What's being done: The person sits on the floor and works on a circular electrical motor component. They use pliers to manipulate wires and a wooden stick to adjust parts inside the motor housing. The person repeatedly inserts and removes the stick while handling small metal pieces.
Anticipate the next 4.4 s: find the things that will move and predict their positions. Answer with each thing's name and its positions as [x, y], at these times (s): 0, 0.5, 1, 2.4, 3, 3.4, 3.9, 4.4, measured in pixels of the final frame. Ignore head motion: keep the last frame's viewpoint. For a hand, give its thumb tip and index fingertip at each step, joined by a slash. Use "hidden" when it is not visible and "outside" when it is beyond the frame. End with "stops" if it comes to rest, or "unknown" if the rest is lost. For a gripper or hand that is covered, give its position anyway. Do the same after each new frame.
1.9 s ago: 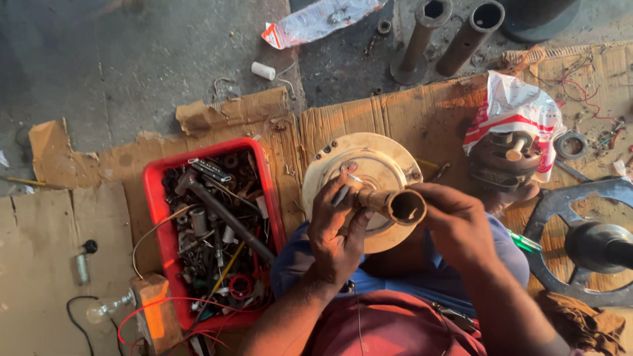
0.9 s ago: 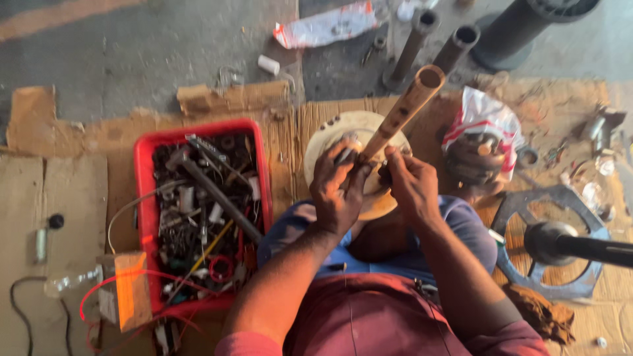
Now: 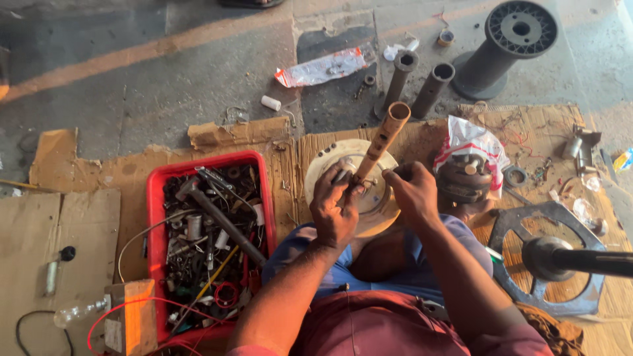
cream metal pipe with holes: [382, 140] [382, 140] [382, 140] [355, 142] [355, 143] [356, 143] [355, 144] [365, 136]
left hand: [359, 187]/[352, 174] [359, 188]/[345, 168] [361, 187]/[353, 175] [374, 164]/[384, 166] stops
right hand: [384, 174]/[390, 177] [384, 172]/[390, 175] [372, 180]/[373, 183] [380, 177]/[371, 189] [375, 181]/[368, 190] [377, 180]/[372, 184] [379, 174]/[371, 176] [376, 185]/[374, 179]

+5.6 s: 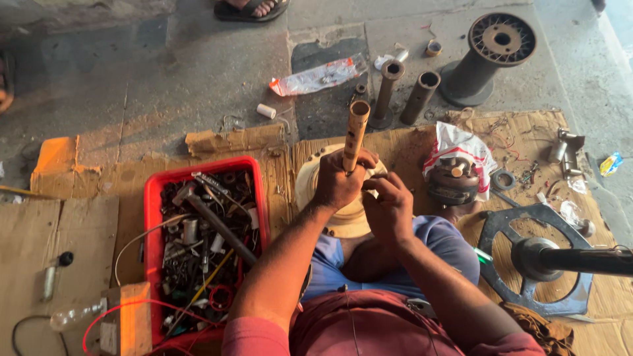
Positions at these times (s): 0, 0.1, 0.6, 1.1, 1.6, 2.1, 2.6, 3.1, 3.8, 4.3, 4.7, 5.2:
left hand: [360, 164]/[371, 164] [360, 164]/[371, 164] [358, 168]/[371, 165] [358, 178]/[358, 157] [334, 184]/[335, 170] [327, 182]/[328, 172] [328, 182]/[330, 171] [324, 186]/[323, 175] [309, 188]/[311, 180] [330, 233]/[331, 226] [358, 234]/[362, 228] [351, 236]/[356, 233]
right hand: [362, 191]/[364, 181] [362, 194]/[366, 182] [368, 179]/[360, 193] [373, 186]/[370, 182] [354, 189]/[355, 180] [367, 183]/[367, 174] [395, 185]/[388, 180] [393, 195]/[387, 193] [401, 209]/[393, 196] [396, 209]/[390, 205] [382, 217]/[378, 212] [379, 226]/[375, 217]

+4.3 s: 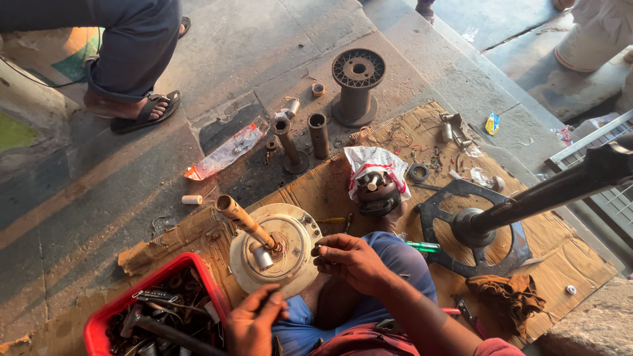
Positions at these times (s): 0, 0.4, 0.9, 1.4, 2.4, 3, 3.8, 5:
cream metal pipe with holes: [246, 222] [246, 222] [246, 222] [246, 222] [246, 222] [246, 222] [271, 147] [271, 166]
small metal bolt: hidden [304, 277] [301, 280] [300, 287] [294, 288] [286, 293] [244, 288] [273, 260]
left hand: [278, 296]/[278, 287] [299, 286]/[303, 278] [292, 292]/[299, 286] [291, 295]/[295, 287] [286, 295]/[292, 291] [266, 297]/[275, 304] [230, 296]/[246, 297] [264, 267]/[274, 265]
right hand: [325, 246]/[320, 243] [312, 260]/[308, 257] [314, 269]/[309, 262] [313, 283]/[306, 272] [307, 284]/[302, 277] [293, 279]/[296, 286] [281, 186]/[275, 178] [283, 231]/[274, 225]

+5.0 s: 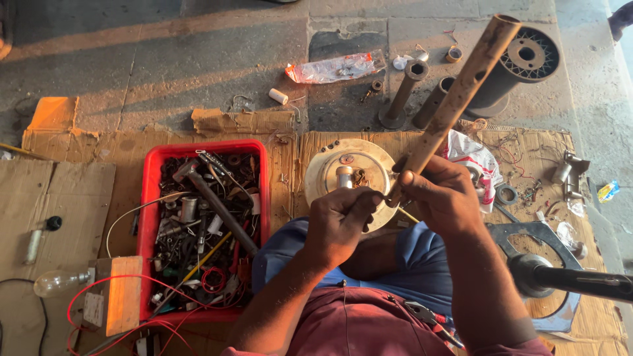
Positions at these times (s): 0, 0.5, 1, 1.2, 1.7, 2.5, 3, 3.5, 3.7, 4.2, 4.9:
cream metal pipe with holes: [453, 107] [409, 131] [428, 133] [427, 135] [432, 138] [401, 171] [384, 162] [383, 163] [385, 163] [387, 157] [390, 153]
small metal bolt: [384, 198] hidden hidden hidden hidden [402, 230] [394, 223] [386, 215] [386, 216] hidden hidden
left hand: [375, 199]/[378, 202] [377, 204]/[387, 214] [378, 204]/[390, 208] [380, 206]/[393, 212] [385, 208]/[398, 223] [392, 229]/[400, 233] [381, 212]/[391, 217] [378, 212]/[387, 217] [377, 213]/[386, 217] [384, 202]/[391, 211] [384, 197]/[393, 205]
right hand: [409, 177]/[398, 166] [391, 191]/[388, 165] [392, 186]/[394, 163] [395, 188]/[396, 165] [392, 192]/[399, 174] [452, 244]/[444, 228] [403, 231]/[402, 215] [398, 222]/[398, 210] [397, 222]/[397, 211] [398, 211]/[401, 201] [392, 211]/[394, 196]

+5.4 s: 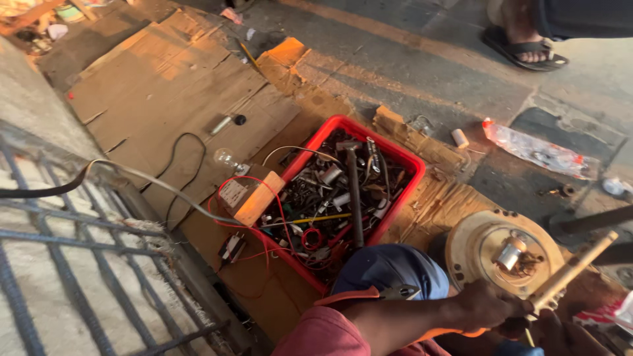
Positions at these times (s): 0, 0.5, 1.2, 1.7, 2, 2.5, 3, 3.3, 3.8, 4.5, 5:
cream metal pipe with holes: [574, 269] [564, 275] [551, 270] [551, 270] [546, 266] [548, 263] [547, 263] [543, 264] [547, 260] stops
small metal bolt: hidden [532, 319] [515, 309] [518, 309] [514, 306] [516, 301] [515, 303] [511, 306] [522, 304] [529, 305] [527, 308]
left hand: [533, 304]/[533, 312] [524, 307]/[528, 321] [508, 304]/[514, 306] [509, 298]/[518, 308] [506, 299]/[515, 303] [506, 295]/[511, 298] [506, 293]/[513, 298] [502, 293]/[506, 294] [512, 295]/[516, 297] stops
right hand: [541, 314]/[546, 304] [537, 324]/[551, 319] [576, 345]/outside [582, 343]/[537, 352] [579, 341]/[542, 338] [530, 319]/[527, 304] [530, 325]/[527, 332] [547, 350]/outside [560, 351]/[553, 343] [544, 322]/[543, 309] [541, 321]/[547, 312]

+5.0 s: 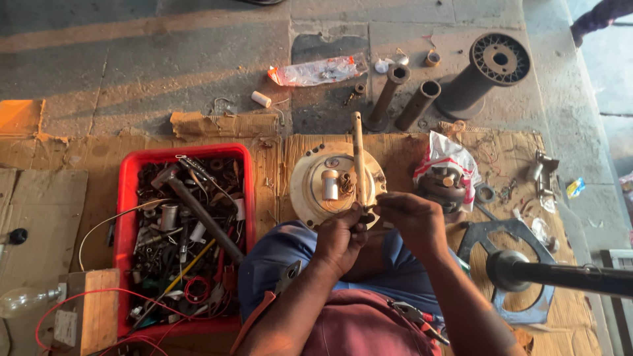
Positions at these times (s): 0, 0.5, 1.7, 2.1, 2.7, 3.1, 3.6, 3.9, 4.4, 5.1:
cream metal pipe with holes: [360, 161] [359, 161] [360, 162] [360, 162] [364, 164] [372, 163] [361, 151] [364, 149] [362, 154] [339, 173]
small metal bolt: [369, 208] [363, 209] [363, 209] [363, 208] [361, 211] [360, 208] [360, 205] [360, 198] [356, 203] [337, 219]
left hand: [356, 204]/[361, 206] [354, 205]/[358, 206] [353, 207]/[357, 206] [353, 206]/[358, 206] [353, 208]/[361, 206] [355, 206]/[362, 208] [351, 201]/[358, 205] [350, 191]/[359, 197] [345, 191]/[357, 201] [330, 206]/[338, 215]
right hand: [381, 211]/[381, 200] [373, 209]/[373, 200] [412, 195]/[393, 194] [417, 201]/[398, 197] [409, 210]/[394, 211] [369, 210]/[380, 195] [401, 176]/[397, 168] [391, 166]/[386, 164] [430, 139]/[425, 132] [410, 160]/[404, 155]

